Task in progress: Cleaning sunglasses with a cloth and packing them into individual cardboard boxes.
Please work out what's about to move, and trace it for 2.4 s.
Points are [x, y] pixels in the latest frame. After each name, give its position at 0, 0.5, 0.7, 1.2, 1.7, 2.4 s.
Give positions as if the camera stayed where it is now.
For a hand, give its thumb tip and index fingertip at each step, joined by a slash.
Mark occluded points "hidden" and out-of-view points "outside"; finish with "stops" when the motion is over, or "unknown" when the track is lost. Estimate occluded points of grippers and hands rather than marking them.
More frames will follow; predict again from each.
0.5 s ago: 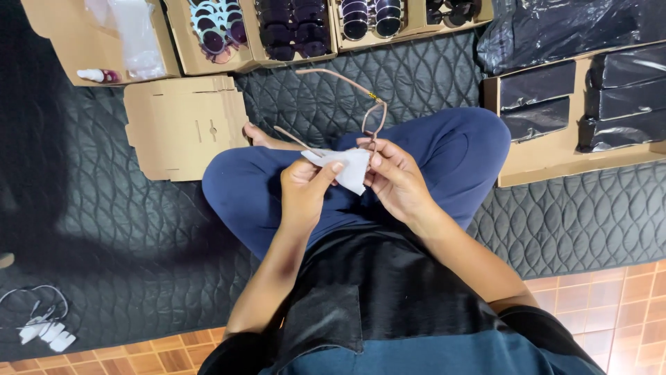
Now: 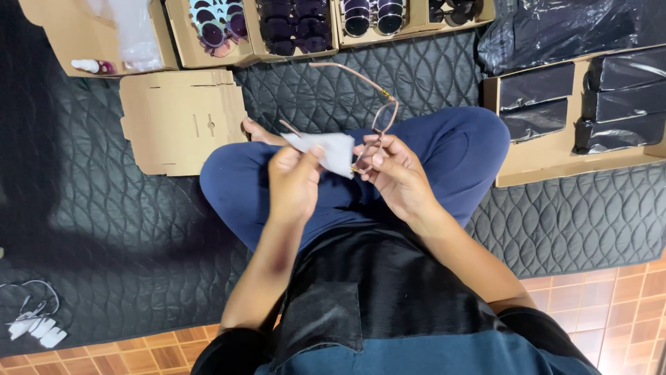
white cleaning cloth: [328, 150] [346, 161] [297, 132] [336, 154] [357, 169] [358, 163]
left hand: [320, 146]/[320, 139] [339, 159]/[339, 151] [274, 128]/[288, 124] [321, 149]/[325, 140] [356, 169]/[354, 164] [355, 162]/[354, 162]

